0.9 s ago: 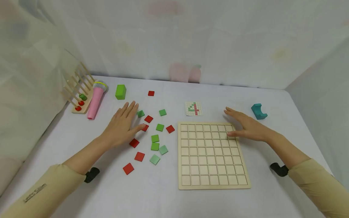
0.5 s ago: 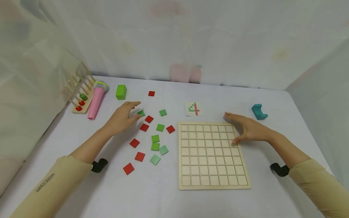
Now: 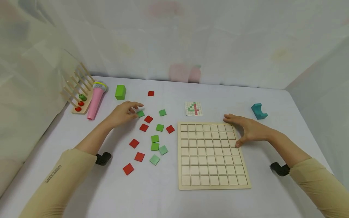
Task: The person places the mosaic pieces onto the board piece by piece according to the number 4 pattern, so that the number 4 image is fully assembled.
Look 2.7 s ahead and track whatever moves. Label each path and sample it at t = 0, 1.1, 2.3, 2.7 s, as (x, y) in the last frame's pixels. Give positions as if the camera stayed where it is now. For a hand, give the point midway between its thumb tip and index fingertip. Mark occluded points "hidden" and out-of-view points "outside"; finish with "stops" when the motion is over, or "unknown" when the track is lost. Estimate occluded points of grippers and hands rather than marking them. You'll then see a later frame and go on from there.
green square mosaic tile: (141, 114) (141, 114) (139, 113) (155, 110)
left hand: (135, 111) (137, 114) (135, 113) (152, 109)

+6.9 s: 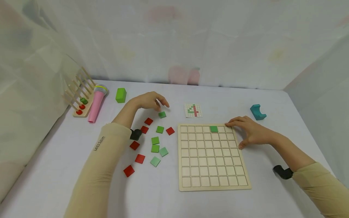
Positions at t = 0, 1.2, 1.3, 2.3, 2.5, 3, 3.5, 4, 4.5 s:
green square mosaic tile: (162, 114) (162, 114) (162, 114) (163, 116) (162, 116) (170, 112) (188, 117) (204, 125) (208, 133)
left hand: (160, 109) (158, 115) (158, 115) (156, 117) (157, 116) (166, 113) (186, 116) (203, 125) (207, 132)

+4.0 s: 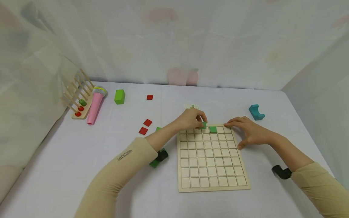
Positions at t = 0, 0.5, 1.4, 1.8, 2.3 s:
green square mosaic tile: (203, 125) (206, 134) (207, 137) stops
left hand: (201, 125) (206, 132) (205, 137) (204, 137) (203, 121)

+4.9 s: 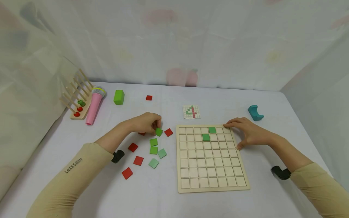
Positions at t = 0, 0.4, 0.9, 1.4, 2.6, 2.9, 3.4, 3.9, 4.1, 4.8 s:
lime green square mosaic tile: (159, 132) (162, 132) (177, 130) (191, 139) (199, 146) stops
left hand: (153, 132) (157, 130) (174, 129) (188, 137) (196, 146) (196, 146) (192, 141) (179, 133) (171, 132) (149, 138)

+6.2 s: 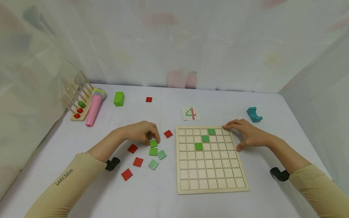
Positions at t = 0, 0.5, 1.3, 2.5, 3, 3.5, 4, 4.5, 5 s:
lime green square mosaic tile: (153, 144) (154, 142) (162, 141) (192, 154) stops
left hand: (150, 144) (148, 143) (157, 140) (188, 152) (189, 156) (189, 155) (185, 149) (172, 145) (156, 147)

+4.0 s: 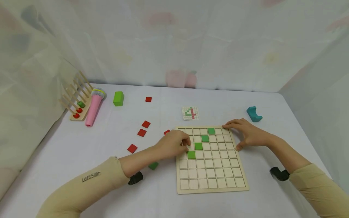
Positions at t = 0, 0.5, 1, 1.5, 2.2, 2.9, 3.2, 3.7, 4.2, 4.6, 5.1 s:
green square mosaic tile: (161, 154) (161, 154) (161, 154) (161, 154) (161, 154) (161, 153) (163, 152) (173, 149) (186, 156) (191, 160) (192, 163)
left hand: (184, 149) (171, 145) (156, 147) (159, 156) (159, 158) (159, 156) (160, 154) (170, 151) (183, 156) (187, 160) (188, 163)

